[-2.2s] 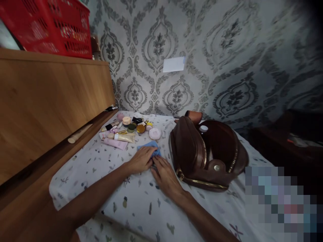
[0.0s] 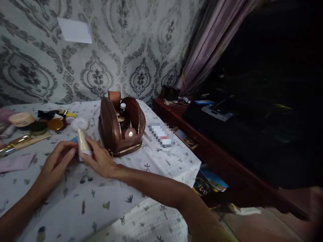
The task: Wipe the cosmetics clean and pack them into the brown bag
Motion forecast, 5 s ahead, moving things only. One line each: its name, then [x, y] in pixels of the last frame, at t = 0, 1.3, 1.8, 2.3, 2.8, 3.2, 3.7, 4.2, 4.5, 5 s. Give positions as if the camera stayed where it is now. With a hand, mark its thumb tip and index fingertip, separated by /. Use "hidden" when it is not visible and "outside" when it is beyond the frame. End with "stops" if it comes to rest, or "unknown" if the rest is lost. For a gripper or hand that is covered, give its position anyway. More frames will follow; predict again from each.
blue cloth: [75, 141] [56, 142] [76, 143] [71, 144] [67, 146] [50, 140] [67, 142] [59, 143] [75, 144] [65, 145]
cream tube with white cap: [83, 145] [80, 148] [83, 149] [82, 149] [78, 149] [74, 150] [76, 150] [74, 149] [79, 149] [71, 154]
left hand: [77, 150]/[79, 147] [56, 145]/[61, 141] [71, 150]/[79, 143] [69, 150]/[75, 141] [65, 149]/[71, 141] [51, 144]/[56, 134] [62, 149]/[68, 145] [56, 147]/[63, 142] [71, 152]/[78, 145] [57, 148]/[66, 142]
right hand: [78, 156]/[82, 138] [86, 153]/[85, 141] [83, 155]/[86, 144] [83, 154]/[82, 144] [82, 153]/[87, 146] [81, 154]/[82, 144] [79, 155]/[82, 143] [82, 152]/[80, 145] [83, 152]/[84, 145] [81, 154]/[78, 149]

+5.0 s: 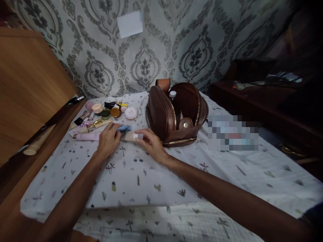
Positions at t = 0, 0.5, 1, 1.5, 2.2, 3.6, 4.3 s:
blue cloth: [124, 129] [125, 130] [123, 134] [118, 130] [129, 139] [129, 138] [127, 143]
cream tube with white cap: [131, 136] [132, 137] [130, 140] [127, 138] [135, 131] [144, 156] [140, 153]
left hand: [119, 131]/[124, 127] [120, 135]/[124, 133] [126, 134]/[126, 137] [120, 125]/[118, 134] [125, 124]/[128, 132] [133, 135]/[130, 140] [131, 132]/[128, 140]
right hand: [136, 139]/[134, 134] [135, 140]/[135, 134] [136, 146]/[128, 142] [135, 139]/[137, 129] [140, 132]/[142, 126] [130, 147]/[132, 152] [128, 148]/[131, 147]

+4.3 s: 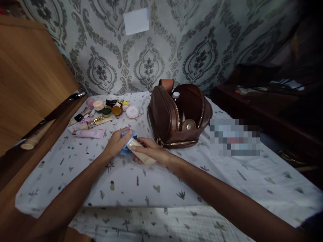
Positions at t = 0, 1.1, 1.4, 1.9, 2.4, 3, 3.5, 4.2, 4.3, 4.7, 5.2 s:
blue cloth: [128, 142] [126, 139] [127, 139] [127, 139] [128, 141] [126, 136] [126, 134] [126, 138] [126, 138] [135, 153] [135, 157]
cream tube with white cap: [141, 153] [140, 153] [140, 153] [139, 155] [142, 156] [140, 148] [143, 149] [142, 145] [142, 145] [144, 135] [144, 137]
left hand: [133, 131]/[129, 139] [130, 129]/[124, 138] [129, 128]/[124, 138] [130, 128]/[124, 138] [133, 132]/[129, 139] [132, 129]/[132, 132] [132, 131]/[131, 131] [133, 131]/[126, 140] [133, 131]/[127, 140] [141, 146]/[141, 147] [136, 143]/[138, 145]
right hand: [129, 147]/[132, 146] [133, 141]/[132, 143] [134, 140]/[131, 145] [134, 143]/[132, 144] [134, 144]/[133, 146] [137, 137]/[135, 137] [137, 136]/[135, 138] [135, 139]/[135, 130] [135, 139]/[135, 129] [139, 135]/[143, 117] [150, 136]/[147, 119]

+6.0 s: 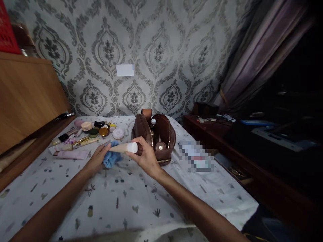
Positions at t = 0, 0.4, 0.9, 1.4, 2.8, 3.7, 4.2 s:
blue cloth: [112, 156] [108, 149] stops
cream tube with white cap: [124, 148] [126, 149] [131, 151] [142, 133] [154, 124] [156, 124] [156, 125]
left hand: [112, 143]/[115, 150] [118, 140]/[119, 133] [142, 133]/[146, 131] [136, 135]/[140, 132] [137, 131]/[142, 135] stops
right hand: [125, 153]/[131, 144] [128, 153]/[130, 147] [133, 155]/[135, 148] [150, 132]/[154, 130] [157, 123]/[157, 119] stops

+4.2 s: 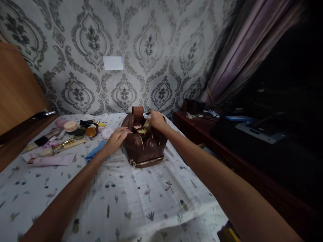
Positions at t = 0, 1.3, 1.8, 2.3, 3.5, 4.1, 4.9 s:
left hand: [127, 132]/[133, 134] [127, 132]/[133, 134] [127, 132]/[133, 134] [126, 132]/[133, 134] [128, 133]/[135, 129] [128, 134]/[129, 124] [139, 143]/[145, 134]
right hand: [149, 119]/[150, 115] [143, 123]/[139, 118] [145, 124]/[143, 119] [144, 122]/[142, 120] [137, 150]/[136, 137] [139, 150]/[137, 135] [152, 141]/[146, 141]

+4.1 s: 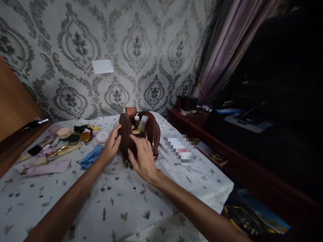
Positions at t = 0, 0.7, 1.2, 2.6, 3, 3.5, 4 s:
left hand: [120, 135]/[121, 126] [131, 144]/[137, 135] stops
right hand: [130, 150]/[127, 136] [146, 141]/[140, 141] [141, 134]/[140, 133] [147, 124]/[142, 123] [147, 120]/[142, 118] [149, 124]/[145, 121] [144, 124]/[141, 116]

